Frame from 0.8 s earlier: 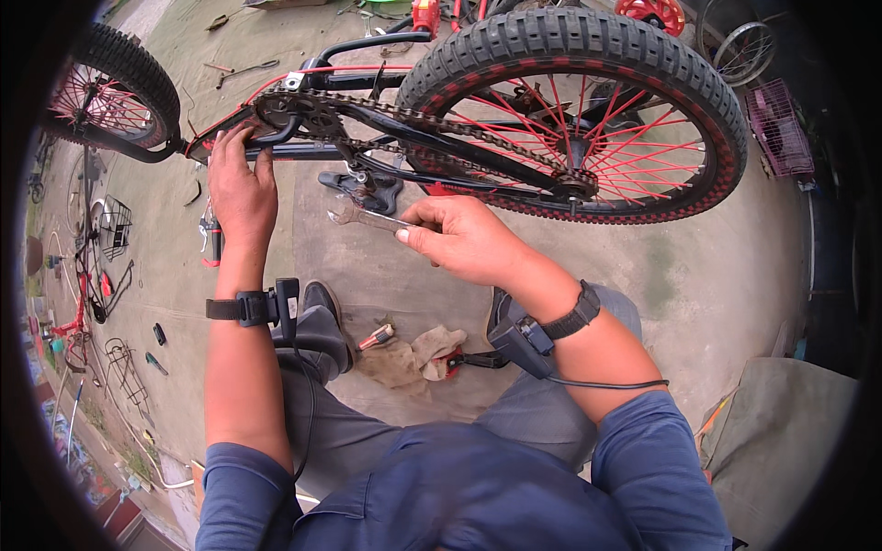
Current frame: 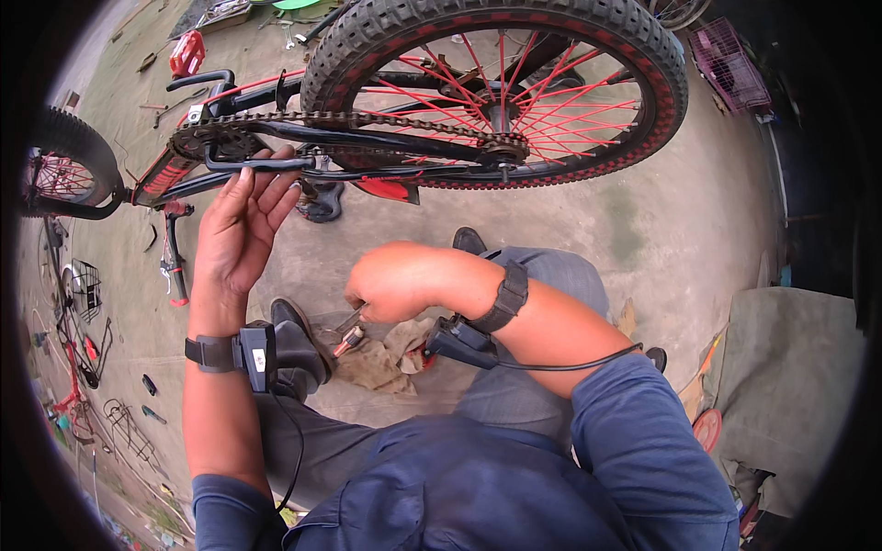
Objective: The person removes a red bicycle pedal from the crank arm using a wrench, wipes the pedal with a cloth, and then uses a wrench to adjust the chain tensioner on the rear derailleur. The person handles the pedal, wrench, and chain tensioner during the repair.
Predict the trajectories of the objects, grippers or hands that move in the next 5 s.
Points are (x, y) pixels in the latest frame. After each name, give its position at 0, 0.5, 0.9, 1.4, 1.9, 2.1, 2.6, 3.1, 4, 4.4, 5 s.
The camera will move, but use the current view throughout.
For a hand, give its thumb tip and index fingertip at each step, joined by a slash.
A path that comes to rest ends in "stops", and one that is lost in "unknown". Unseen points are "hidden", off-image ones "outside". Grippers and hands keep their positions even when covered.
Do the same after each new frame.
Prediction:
silver open-end wrench: (345, 317) (349, 318) (348, 320) (382, 252) (410, 186) (404, 198) (402, 179) (397, 171) (396, 173) (369, 227) (379, 290)
black bicycle crank arm: (255, 164) (200, 144) (198, 127) (159, 168) (164, 167) (163, 168) (164, 167) (165, 165) (173, 170) (217, 168) (175, 170)
left hand: (240, 170)/(269, 152) (202, 171)/(196, 159) (204, 139)/(184, 126) (133, 167)/(118, 168) (134, 164)/(118, 169) (134, 165)/(119, 168) (138, 164)/(120, 167) (139, 163)/(121, 165) (141, 172)/(124, 178) (209, 195)/(212, 193) (154, 181)/(152, 155)
right hand: (372, 314)/(368, 307) (373, 311)/(368, 304) (372, 313)/(366, 307) (406, 255)/(360, 200) (434, 198)/(428, 119) (429, 203)/(413, 122) (427, 189)/(417, 122) (407, 182)/(398, 112) (411, 179)/(400, 123) (396, 234)/(368, 190) (401, 289)/(377, 276)

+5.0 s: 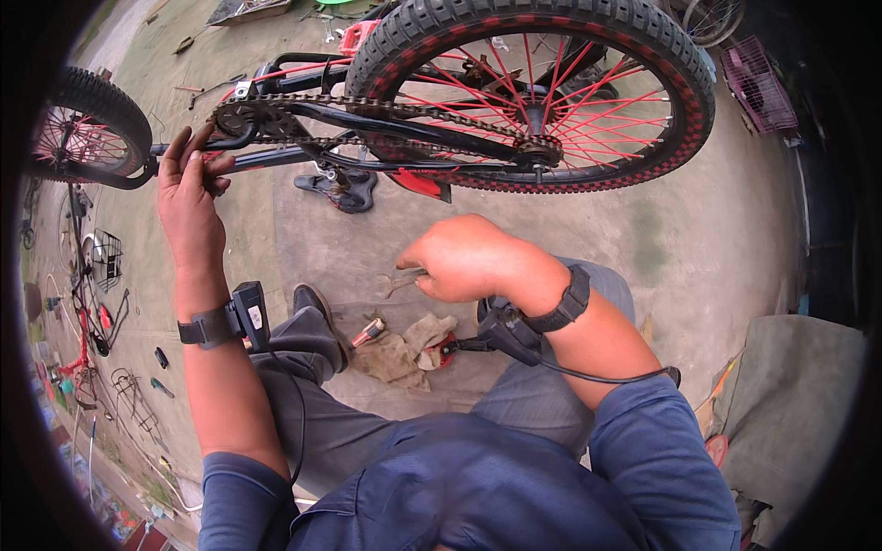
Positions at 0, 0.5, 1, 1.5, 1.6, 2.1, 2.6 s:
silver open-end wrench: (407, 278) (404, 279) (403, 280) (396, 279) (394, 282) (363, 306) (322, 282)
black bicycle crank arm: (214, 145) (298, 152) (234, 146) (242, 141) (246, 142) (250, 145) hidden
left hand: (192, 152)/(191, 128) (325, 184)/(325, 157) (222, 158)/(214, 131) (236, 162)/(221, 134) (241, 165)/(226, 136) (250, 175)/(237, 145) (251, 194)/(245, 170)
right hand: (429, 279)/(406, 265) (427, 281)/(405, 269) (428, 282)/(403, 269) (418, 285)/(396, 267) (417, 288)/(395, 269) (389, 313)/(364, 284) (344, 287)/(328, 274)

